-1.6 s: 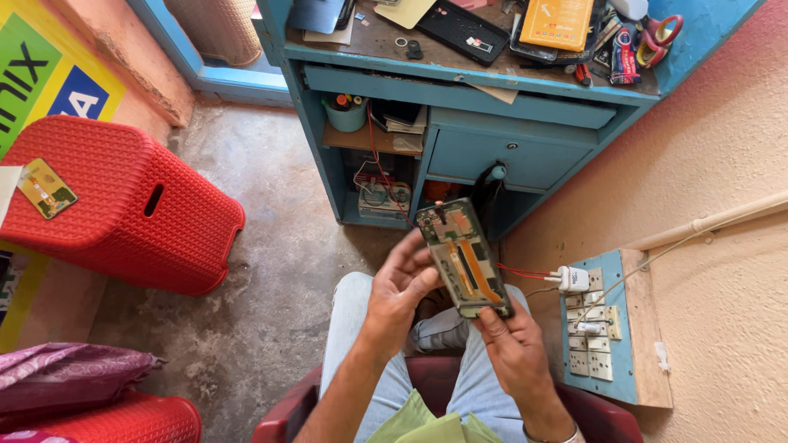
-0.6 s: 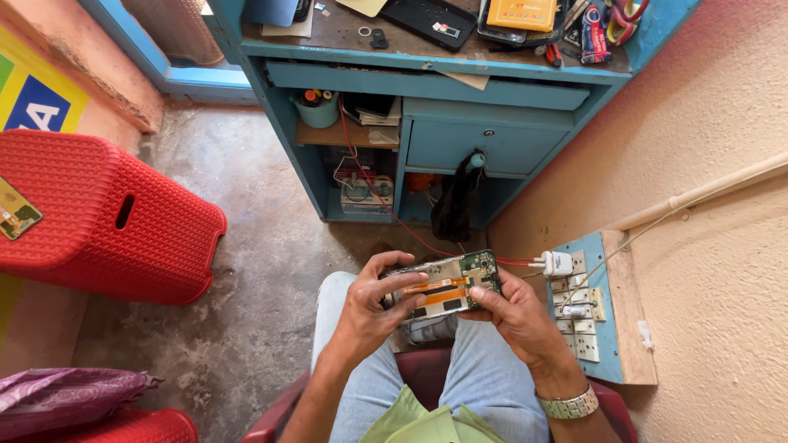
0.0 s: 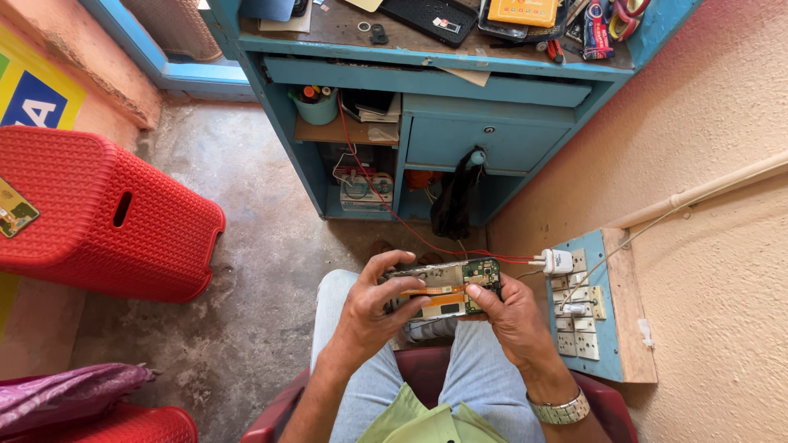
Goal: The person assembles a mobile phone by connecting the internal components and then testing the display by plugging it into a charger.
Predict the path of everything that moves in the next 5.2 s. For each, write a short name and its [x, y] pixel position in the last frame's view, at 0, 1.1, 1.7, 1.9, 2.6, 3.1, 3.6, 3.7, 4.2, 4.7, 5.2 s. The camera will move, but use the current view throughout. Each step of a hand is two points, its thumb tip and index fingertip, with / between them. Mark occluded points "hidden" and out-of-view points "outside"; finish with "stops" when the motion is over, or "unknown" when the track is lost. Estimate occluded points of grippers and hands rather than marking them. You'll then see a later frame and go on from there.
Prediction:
opened smartphone: [441, 289] [437, 294] [435, 299] [436, 299] [435, 298] [432, 297] [434, 307] [435, 311] [441, 323] [441, 324] [431, 326]
left hand: [425, 301]/[419, 285] [419, 307]/[414, 293] [419, 310]/[413, 294] [422, 311]/[419, 293] [421, 306]/[418, 294] [415, 306]/[413, 295] [417, 320]/[411, 275] [420, 326]/[418, 286] [440, 313]/[429, 308] [448, 306]/[420, 313] [439, 303]/[425, 302]
right hand: [473, 287]/[462, 279] [465, 296]/[462, 283] [462, 297]/[457, 285] [460, 297]/[455, 285] [460, 297]/[454, 284] [457, 296]/[452, 284] [460, 293]/[453, 283] [458, 292]/[452, 281] [455, 296]/[447, 288] [454, 299]/[450, 291] [444, 300]/[441, 294]

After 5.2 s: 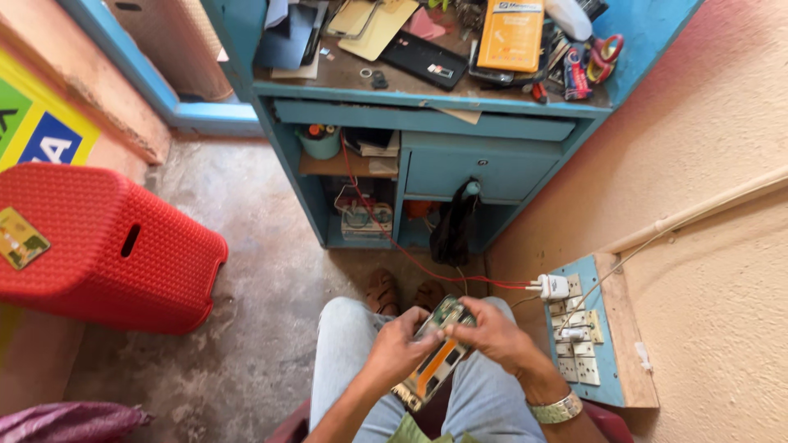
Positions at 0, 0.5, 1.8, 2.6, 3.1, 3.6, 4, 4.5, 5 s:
opened smartphone: [433, 353] [386, 330] [374, 324] stops
flat orange box: [511, 33] [511, 33] [507, 33] [536, 26] [532, 7] outside [581, 13] [584, 14] outside
dark blue phone: [491, 75] [491, 75] [475, 59] [521, 27] [521, 7] outside [552, 12] [547, 16] [543, 25]
left hand: [441, 330]/[427, 329] [384, 307]/[386, 307] [366, 311]/[367, 309] stops
right hand: [446, 327]/[443, 320] [471, 225]/[466, 218] [503, 75]/[508, 60] [548, 67]/[555, 55] [556, 43]/[562, 31] [576, 34]/[587, 10] [577, 54]/[583, 37] [565, 68]/[576, 54] outside

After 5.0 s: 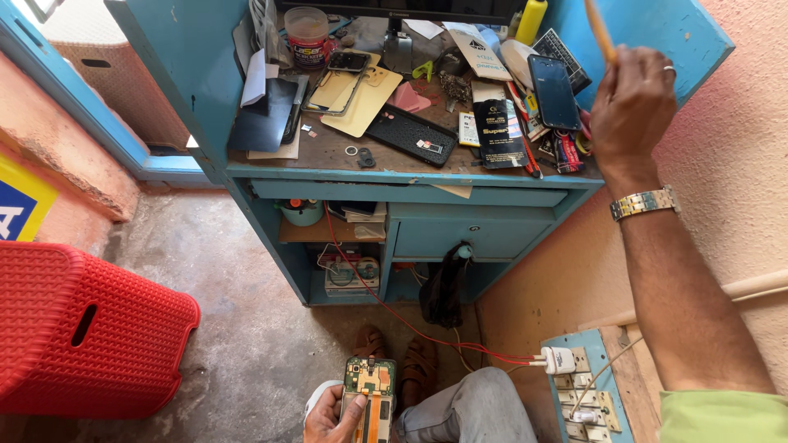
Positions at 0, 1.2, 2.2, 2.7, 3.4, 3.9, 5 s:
opened smartphone: [368, 407] [378, 399] [381, 397] [384, 396] [378, 398] stops
flat orange box: [600, 30] [523, 68] stops
gold phone back cover: [363, 102] [363, 102] [382, 70] [339, 85] stops
black phone case: [411, 134] [411, 134] [411, 134] [411, 134] [424, 117] [424, 125] [405, 133]
right hand: [614, 61]/[619, 58] [389, 98]/[396, 104] [406, 59]/[408, 67] [379, 78]/[380, 81] [455, 110]/[456, 106] [457, 117]/[460, 111] [430, 178]/[435, 172]

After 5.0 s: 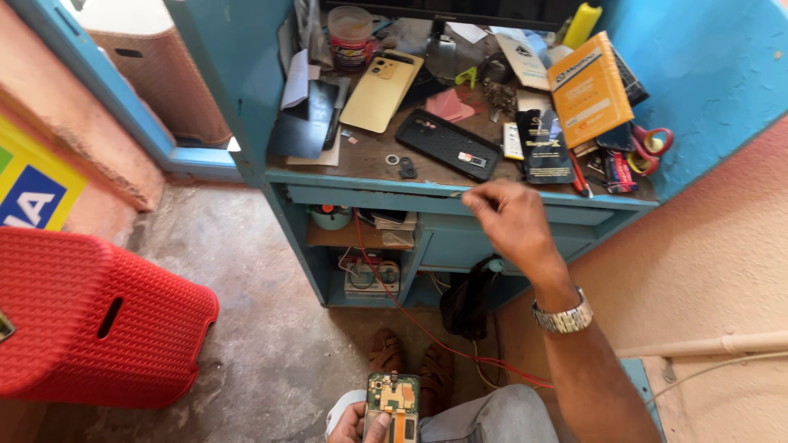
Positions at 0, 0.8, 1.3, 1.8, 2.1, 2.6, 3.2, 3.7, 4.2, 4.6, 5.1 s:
black printed packet: [544, 146] [559, 123] [502, 142] [515, 149] stops
white phone battery: [533, 101] [533, 101] [533, 101] [533, 101] [531, 108] [540, 103] [552, 96] [547, 106] [445, 371] [409, 440] outside
left hand: [381, 412]/[377, 407] [375, 414]/[369, 411] [374, 412]/[369, 408] [381, 411]/[377, 403] [384, 411]/[380, 404] [382, 411]/[380, 404] [382, 408]/[381, 400] [379, 409]/[377, 402] [377, 403]/[378, 393] [379, 406]/[386, 393] [388, 417]/[386, 396]
right hand: [470, 196]/[475, 189] [548, 160]/[566, 145] [488, 176]/[518, 165] [564, 114]/[563, 115] [530, 117]/[550, 116] [519, 114]/[545, 104] [581, 90]/[577, 81] [582, 104]/[575, 89] [478, 367]/[470, 348] [437, 439]/[435, 413] [430, 437]/[436, 410]

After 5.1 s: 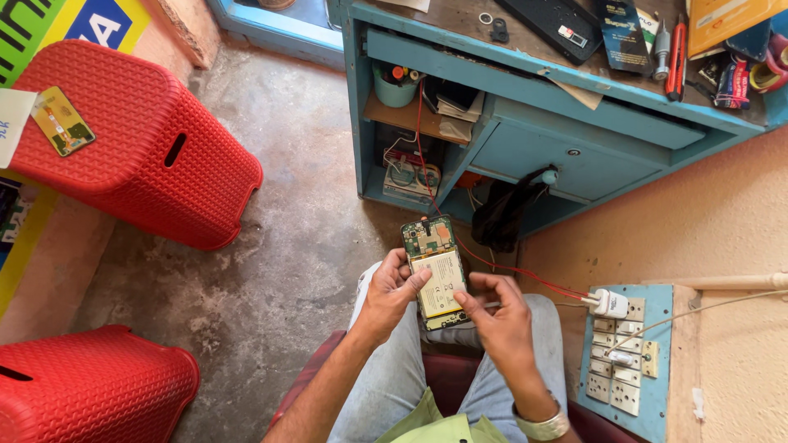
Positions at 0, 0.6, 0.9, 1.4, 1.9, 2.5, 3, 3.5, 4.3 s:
opened smartphone: [436, 273] [446, 288] [446, 289] [431, 293] [436, 298] [436, 315] [453, 299] [434, 280] [440, 282]
white phone battery: [440, 285] [447, 301] [447, 303] [432, 309] [438, 313] [438, 331] [458, 314] hidden hidden
left hand: [426, 271]/[425, 256] [437, 285]/[435, 268] [440, 288]/[438, 270] [429, 275]/[432, 258] [435, 280]/[437, 263] [430, 266]/[427, 255] [444, 327]/[472, 264] [456, 295]/[428, 231] [467, 312]/[426, 227]
right hand: [458, 297]/[467, 279] [469, 268]/[462, 259] [463, 266]/[457, 262] [450, 278]/[444, 273] [455, 286]/[448, 280] [453, 294]/[445, 290] [472, 272]/[458, 271] [453, 286]/[445, 278] [464, 286]/[457, 289]

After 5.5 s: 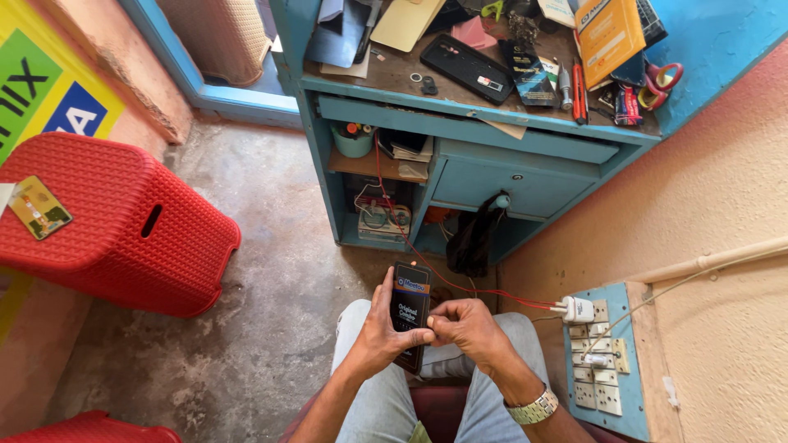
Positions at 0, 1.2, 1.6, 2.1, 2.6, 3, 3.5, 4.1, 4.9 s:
opened smartphone: [409, 315] [411, 317] [410, 317] [411, 316] [411, 316] [411, 317] [410, 315] [417, 305] [382, 308]
left hand: [436, 340]/[392, 266] [436, 341]/[392, 267] [435, 341]/[391, 267] [435, 341]/[390, 267] [435, 341]/[391, 267] [434, 342]/[390, 268] [432, 331]/[387, 267] [410, 310]/[398, 267] [369, 282]/[379, 284]
right hand: [430, 321]/[427, 325] [431, 320]/[429, 324] [430, 320]/[429, 325] [431, 321]/[429, 324] [431, 321]/[429, 324] [431, 321]/[429, 324] [434, 315]/[427, 318] [444, 294]/[432, 279] [461, 304]/[468, 302]

